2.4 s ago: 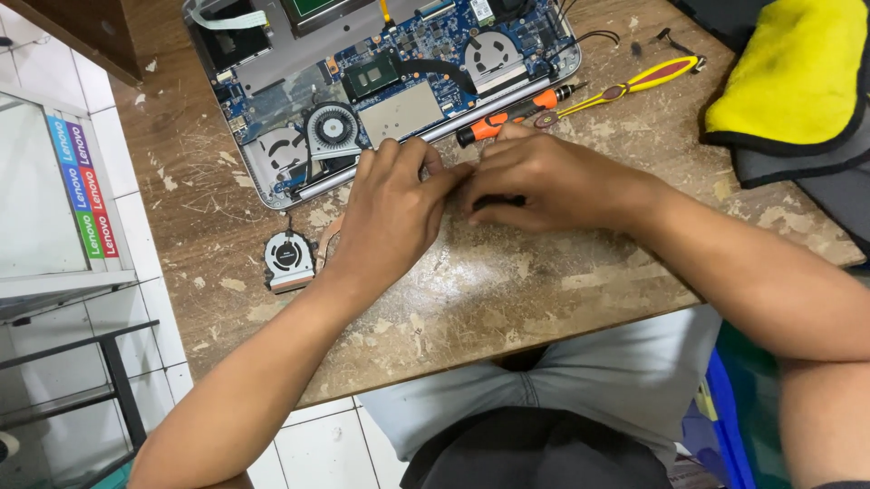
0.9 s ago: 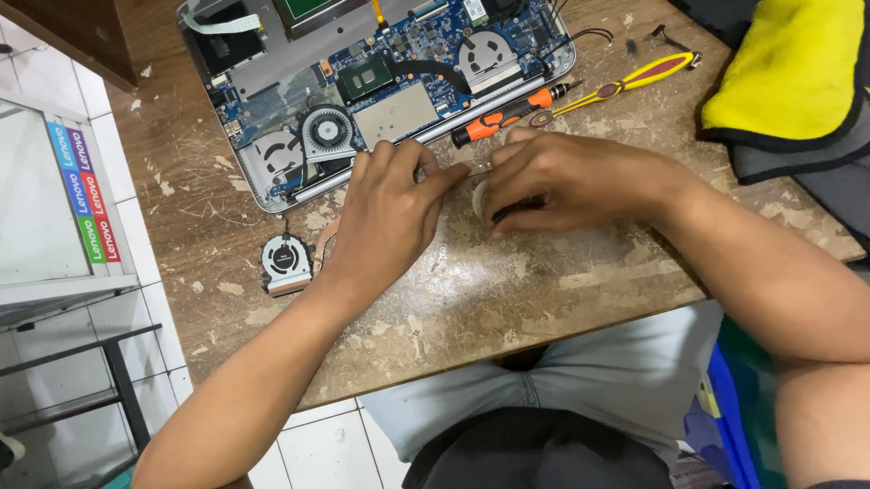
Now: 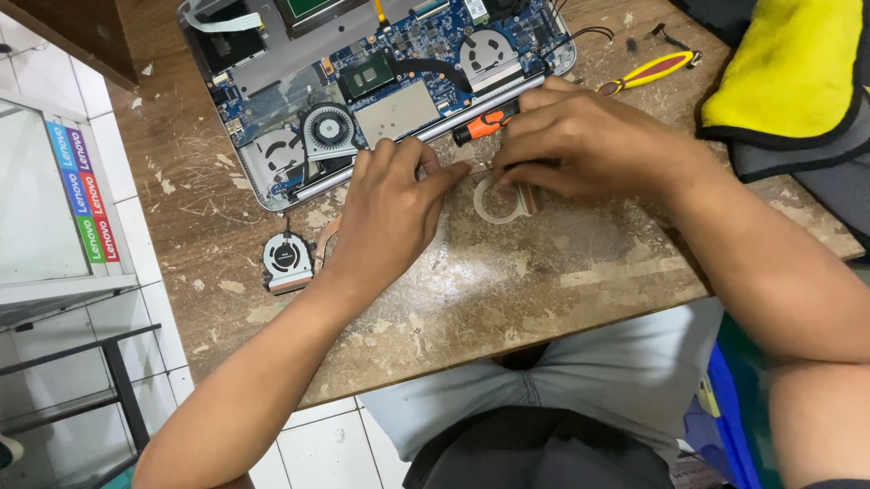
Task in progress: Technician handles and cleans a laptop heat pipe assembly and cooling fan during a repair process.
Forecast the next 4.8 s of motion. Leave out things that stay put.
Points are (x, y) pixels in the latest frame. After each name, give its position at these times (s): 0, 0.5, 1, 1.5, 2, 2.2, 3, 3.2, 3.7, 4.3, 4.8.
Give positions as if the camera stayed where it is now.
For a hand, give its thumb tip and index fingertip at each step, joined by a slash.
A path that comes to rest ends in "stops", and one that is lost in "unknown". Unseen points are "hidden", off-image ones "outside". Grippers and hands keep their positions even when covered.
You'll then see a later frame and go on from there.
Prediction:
small black brush: (531, 205) (539, 204) (520, 195) (500, 186) (506, 201) (508, 206) (504, 174) (513, 182) (534, 200) stops
left hand: (456, 186)/(466, 160) (452, 186)/(466, 161) (458, 186)/(465, 159) (453, 185)/(466, 161) (447, 180)/(463, 175) (446, 180)/(462, 175) (447, 179)/(460, 178) (454, 186)/(466, 161) stops
right hand: (501, 181)/(500, 178) (511, 241)/(513, 234) (496, 191)/(496, 180) (471, 203)/(472, 195) (466, 216)/(461, 211) (478, 238)/(470, 234) (472, 192)/(470, 187) (483, 179)/(486, 178) (509, 224)/(506, 219) (499, 185)/(502, 183) (511, 240)/(503, 228)

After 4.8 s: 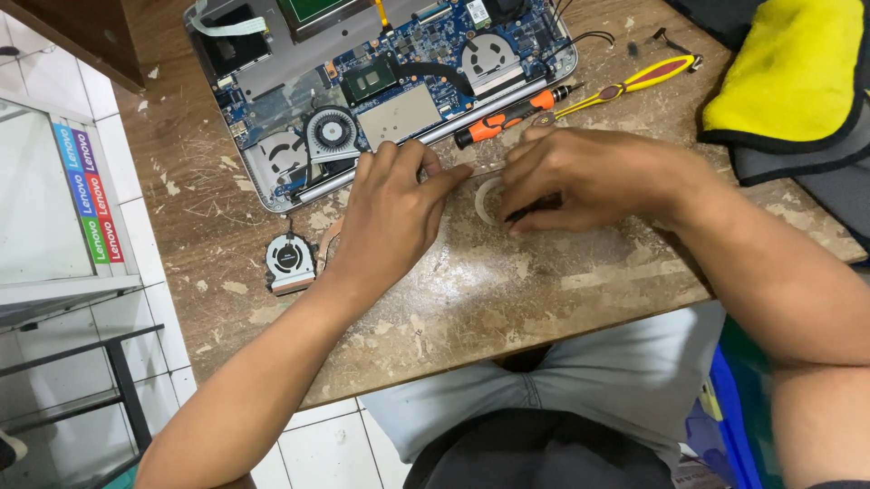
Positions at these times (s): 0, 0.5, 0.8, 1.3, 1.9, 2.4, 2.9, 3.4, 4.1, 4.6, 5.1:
right hand: (512, 242)/(504, 230) (500, 194)/(498, 187) (509, 231)/(498, 220) (505, 216)/(498, 208) (472, 206)/(475, 199) (493, 195)/(493, 195) (534, 189)/(519, 194) (512, 235)/(526, 230) (500, 180)/(496, 179) (515, 244)/(509, 233) (495, 193)/(502, 186)

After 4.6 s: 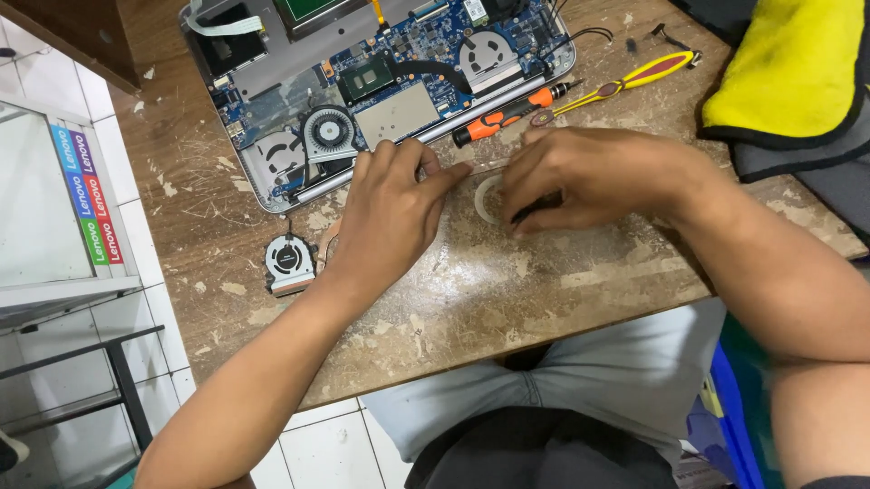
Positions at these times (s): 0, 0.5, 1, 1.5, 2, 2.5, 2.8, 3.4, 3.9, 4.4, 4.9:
small black brush: (538, 205) (521, 207) (505, 209) (539, 194) (537, 199) (535, 203) (538, 202) (544, 199) (531, 141) (516, 150) (510, 154)
left hand: (455, 186)/(467, 161) (456, 187)/(466, 161) (447, 180)/(465, 176) (446, 181)/(465, 178) (457, 188)/(467, 165) (456, 185)/(467, 163) (455, 187)/(468, 163) (457, 187)/(468, 164) (453, 187)/(464, 164) (416, 149)/(408, 132) (367, 132)/(334, 104)
right hand: (514, 243)/(508, 232) (494, 192)/(501, 185) (475, 230)/(477, 227) (514, 228)/(518, 227) (502, 178)/(510, 174) (512, 226)/(516, 222) (507, 193)/(502, 186) (520, 243)/(521, 237) (515, 165)/(508, 140) (525, 160)/(510, 144) (534, 154)/(528, 138)

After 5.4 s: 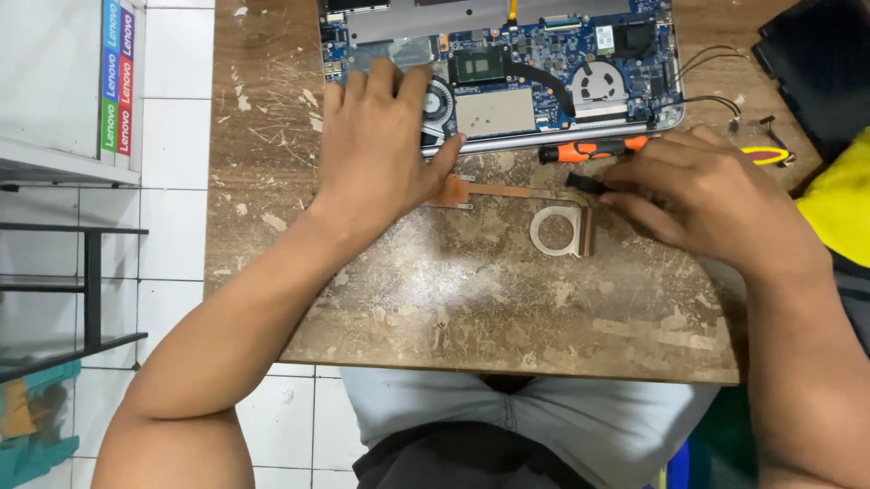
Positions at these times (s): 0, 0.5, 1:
left hand: (461, 136)/(421, 76) (437, 121)/(420, 79) (432, 87)/(433, 67)
right hand: (612, 202)/(613, 176) (607, 219)/(605, 193) (611, 219)/(605, 194)

